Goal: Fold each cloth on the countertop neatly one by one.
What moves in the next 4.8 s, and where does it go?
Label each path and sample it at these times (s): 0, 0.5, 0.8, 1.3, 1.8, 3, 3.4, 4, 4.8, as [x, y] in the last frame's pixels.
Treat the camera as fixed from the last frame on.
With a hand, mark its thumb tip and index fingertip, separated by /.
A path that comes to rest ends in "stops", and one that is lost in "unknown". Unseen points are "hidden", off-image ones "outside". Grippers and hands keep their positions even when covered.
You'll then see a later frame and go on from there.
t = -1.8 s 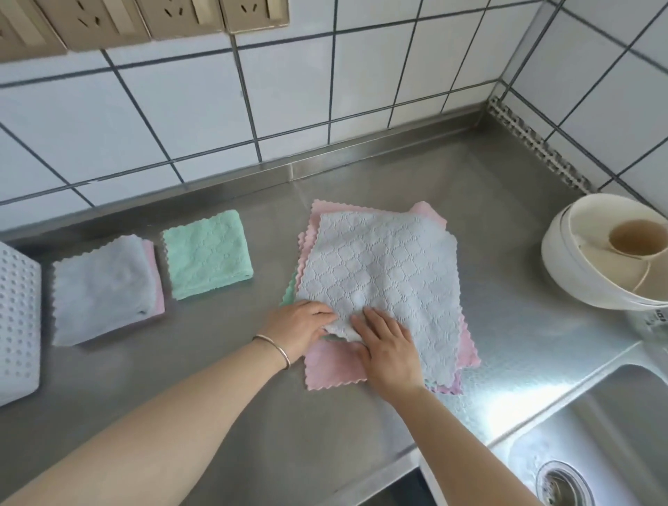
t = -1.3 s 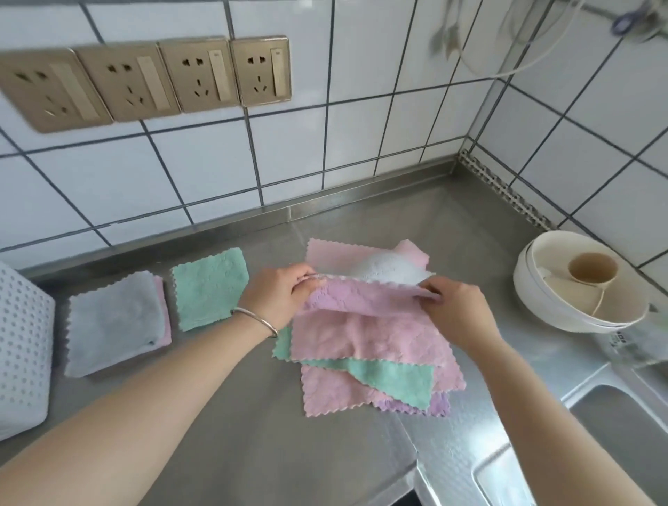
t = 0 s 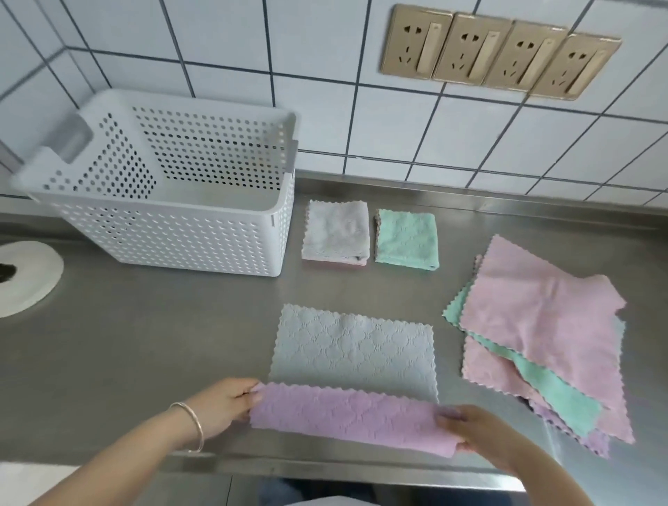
purple and grey cloth: [353, 384] [353, 360] [353, 357] [353, 356] [353, 351] [310, 344] [312, 347] [313, 348] [404, 230]
left hand: [261, 395]/[254, 409] [275, 318]/[277, 326] [280, 313]/[274, 324] [282, 308]/[269, 317] [373, 385]/[380, 345] [286, 324]/[287, 318] [286, 332]/[279, 321] [288, 332]/[267, 332] [385, 235]/[386, 215]
right hand: [436, 425]/[432, 434] [428, 341]/[428, 355] [424, 334]/[431, 350] [419, 333]/[433, 349] [425, 385]/[445, 388] [326, 395]/[321, 351] [320, 400]/[324, 359] [336, 370]/[342, 339] [428, 232]/[429, 238]

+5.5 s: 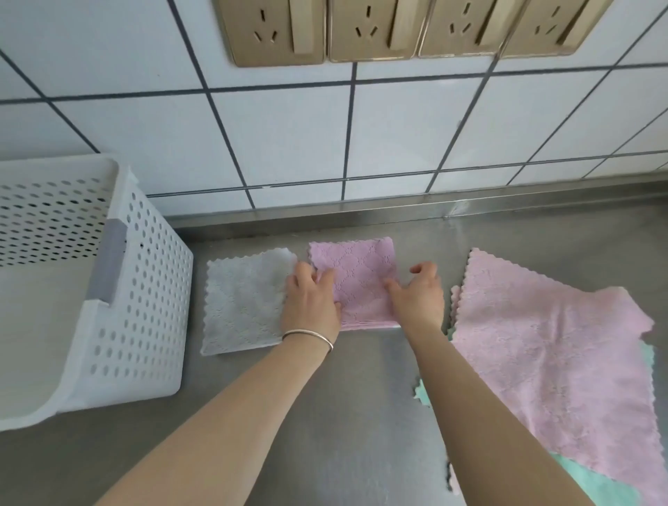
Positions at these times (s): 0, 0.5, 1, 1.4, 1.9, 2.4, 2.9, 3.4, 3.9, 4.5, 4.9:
pink and green cloth: [558, 365] [558, 365] [562, 364] [554, 352] [591, 338] [349, 357] [303, 486] outside [323, 481] [323, 477] [320, 467]
left hand: [336, 302]/[330, 270] [445, 434]/[457, 390] [478, 423]/[476, 415] [472, 377]/[485, 373] [540, 336]/[528, 345] [63, 362]/[97, 384] outside outside [210, 450]/[201, 475] [217, 438]/[197, 442] outside/[343, 470]
right hand: [391, 275]/[412, 269] [505, 439]/[507, 409] [515, 434]/[513, 425] [591, 451]/[558, 428] outside [575, 348]/[552, 350] outside outside [427, 451]/[423, 459] [425, 437]/[443, 450] outside

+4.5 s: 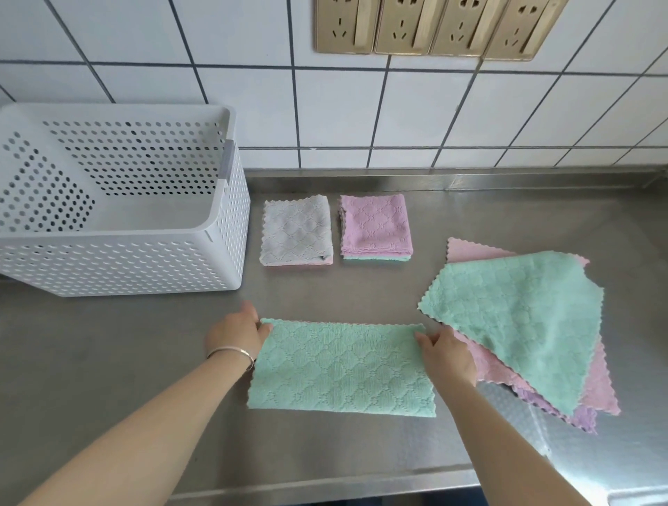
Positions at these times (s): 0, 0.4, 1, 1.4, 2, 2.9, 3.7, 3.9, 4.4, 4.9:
pink and green cloth: [342, 367] [340, 363] [319, 365] [296, 356] [298, 359] [293, 363] [306, 253] [302, 221] [299, 226] [293, 226]
left hand: [268, 322]/[253, 323] [359, 393]/[361, 350] [365, 328]/[362, 327] [280, 326]/[282, 323] [276, 339]/[279, 333] [279, 363]/[253, 348] [287, 258]/[273, 224] [284, 230]/[283, 205] [282, 239]/[279, 217] [291, 232]/[272, 212]
right hand: [423, 329]/[437, 344] [418, 393]/[436, 383] [350, 390]/[349, 373] [306, 426]/[307, 359] [324, 410]/[316, 360] [314, 358]/[329, 327] [338, 248]/[356, 227] [330, 214]/[347, 199] [324, 235]/[330, 206] [319, 227]/[314, 201]

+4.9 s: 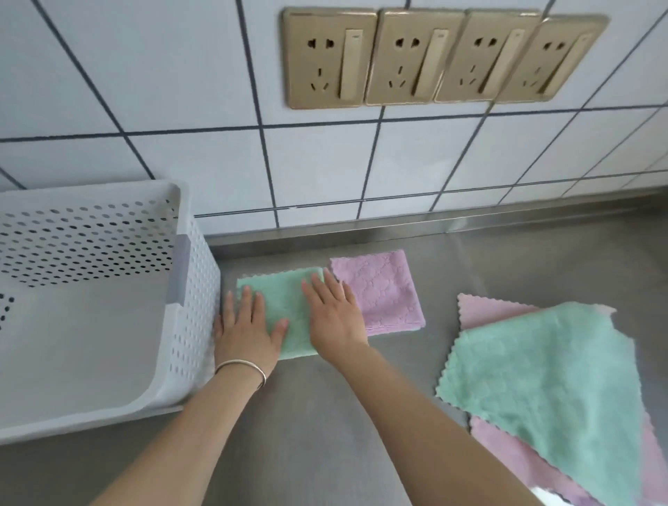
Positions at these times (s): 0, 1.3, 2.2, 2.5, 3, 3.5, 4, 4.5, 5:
pink and green cloth: [553, 386] [577, 362] [365, 438] outside outside [338, 490] [338, 488] [332, 482] [332, 504]
left hand: [281, 316]/[256, 288] [520, 355]/[505, 345] outside/[167, 500] outside outside [228, 450]/[224, 449] [236, 446]/[226, 460] outside/[333, 482] outside/[354, 445]
right hand: [316, 307]/[306, 273] outside [553, 438]/[545, 497] outside outside [427, 445]/[436, 466] [422, 432]/[438, 460] outside/[447, 503] outside

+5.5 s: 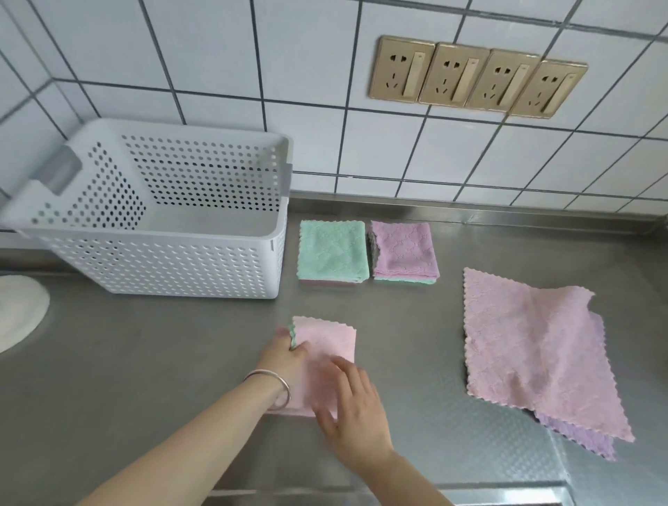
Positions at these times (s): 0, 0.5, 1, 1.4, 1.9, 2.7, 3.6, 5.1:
pink and green cloth: [316, 365] [309, 370] [309, 371] [329, 350] [409, 236] [405, 246] stops
pink and green cloth: [536, 347] [536, 347] [536, 347] [536, 347] [536, 347] [536, 347] [536, 339] [340, 368]
left hand: [307, 346]/[308, 340] [286, 358]/[276, 331] [288, 362]/[267, 362] [304, 337]/[292, 345] [397, 242]/[389, 220] [432, 284]/[434, 259] [500, 352]/[500, 347] [245, 388]/[245, 407]
right hand: [315, 402]/[322, 369] [321, 398]/[329, 372] [332, 385]/[332, 369] [356, 351]/[360, 354] [436, 232]/[443, 235] [490, 323]/[499, 305] [535, 400]/[535, 383] [427, 409]/[420, 422]

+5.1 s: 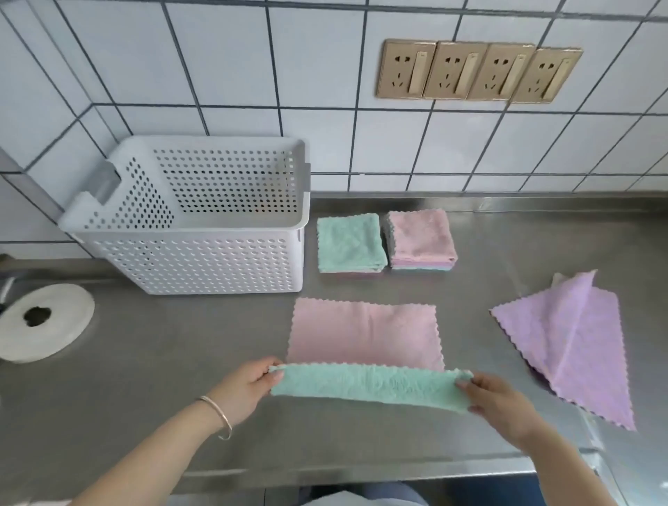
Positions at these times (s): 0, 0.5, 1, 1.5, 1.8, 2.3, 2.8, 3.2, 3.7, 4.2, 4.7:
pink and green cloth: [367, 355] [368, 376] [365, 370] [363, 367] [373, 365] [366, 360] [344, 346] [333, 351] [333, 355] [334, 356] [351, 336]
left hand: [282, 371]/[283, 387] [291, 348]/[297, 356] [299, 321]/[292, 332] [302, 315]/[292, 321] [333, 343]/[327, 325] [388, 385]/[391, 337] [350, 314]/[348, 325] [306, 327]/[306, 333] [302, 334]/[298, 337] [308, 339]/[287, 339] [324, 318]/[312, 321]
right hand: [455, 386]/[449, 397] [451, 369]/[451, 382] [439, 337]/[442, 346] [435, 330]/[441, 344] [443, 348]/[454, 350] [438, 381]/[446, 387] [351, 370]/[352, 343] [344, 413]/[342, 354] [344, 417]/[340, 368] [353, 356]/[362, 337] [375, 334]/[377, 339]

